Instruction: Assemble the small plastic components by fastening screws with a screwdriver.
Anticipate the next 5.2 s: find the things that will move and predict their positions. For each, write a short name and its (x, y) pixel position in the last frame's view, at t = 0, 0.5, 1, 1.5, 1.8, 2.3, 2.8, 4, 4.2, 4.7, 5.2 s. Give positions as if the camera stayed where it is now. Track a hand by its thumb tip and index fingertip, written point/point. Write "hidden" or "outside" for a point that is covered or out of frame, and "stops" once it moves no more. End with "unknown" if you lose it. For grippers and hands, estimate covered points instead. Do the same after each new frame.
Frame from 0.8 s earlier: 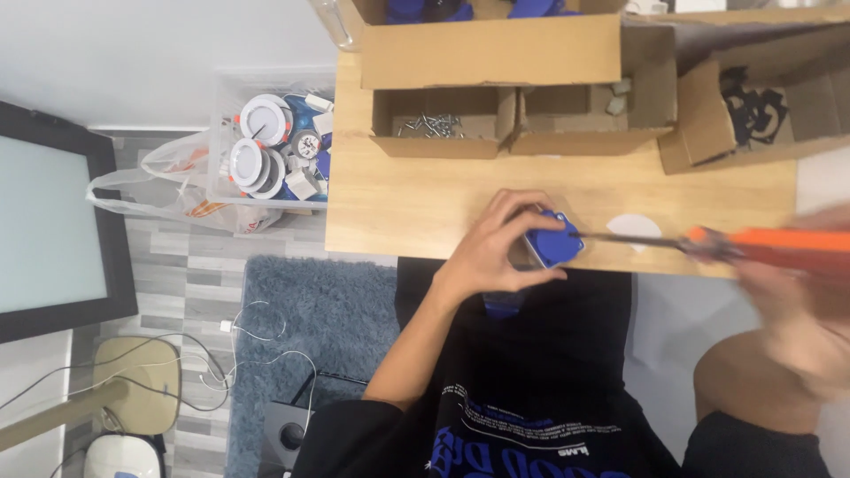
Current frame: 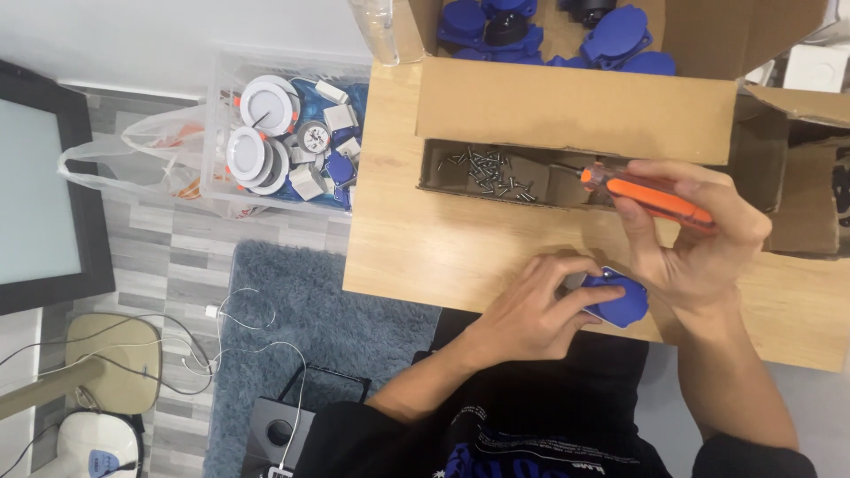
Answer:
orange-handled screwdriver: (618, 186) (692, 189) (747, 208) (755, 300) (744, 315) (757, 330) (801, 312) (849, 336) (811, 304) (816, 281) (838, 335)
blue-capped plastic socket: (615, 297) (612, 278) (630, 277) (619, 351) (619, 351) (619, 351) (619, 351) (623, 327) stops
small metal screw: hidden (510, 132) (555, 132) (523, 224) (508, 258) (518, 274) (555, 314) (656, 362) (648, 343) (641, 326) (663, 362)
left hand: (596, 310)/(616, 289) (596, 292)/(603, 260) (593, 256)/(577, 213) (511, 239)/(506, 204) (505, 253)/(515, 239) (507, 266)/(524, 257) (550, 296)/(575, 271) (598, 296)/(620, 244) stops
right hand: (624, 198)/(679, 186) (719, 201)/(814, 210) (770, 223)/outside (818, 325)/outside (811, 339)/outside (818, 355)/outside (849, 319)/outside (849, 302)/outside (801, 294)/outside (734, 241)/outside (803, 341)/outside

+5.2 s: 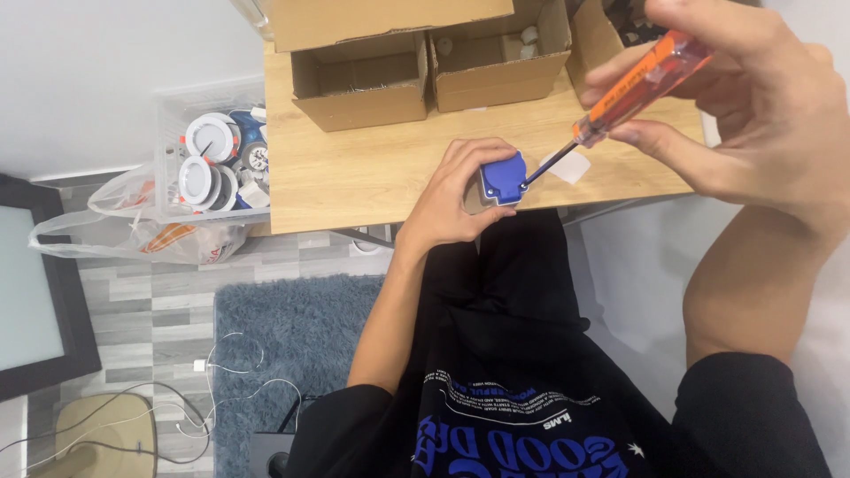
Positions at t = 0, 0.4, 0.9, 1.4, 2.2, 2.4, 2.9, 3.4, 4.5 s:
orange-handled screwdriver: (610, 112) (609, 111) (611, 107) (611, 120) (610, 122) (608, 137) (721, 228) (597, 144) (471, 86)
blue-capped plastic socket: (501, 179) (503, 180) (503, 180) (506, 180) (506, 183) (505, 182) (499, 185) (506, 213) (478, 168)
left hand: (517, 212)/(514, 155) (518, 214)/(515, 157) (519, 215)/(515, 157) (519, 215)/(515, 158) (520, 218)/(517, 163) (520, 218)/(516, 164) (521, 235)/(520, 185) (551, 278)/(542, 219) (508, 230)/(523, 179)
right hand: (609, 137)/(656, 11) (565, 99)/(655, 20) (572, 126)/(648, 17) (623, 135)/(643, 31) (599, 131)/(639, 35) (580, 141)/(654, 41) (704, 229)/(735, 231) (626, 160)/(619, 116) (484, 99)/(513, 61)

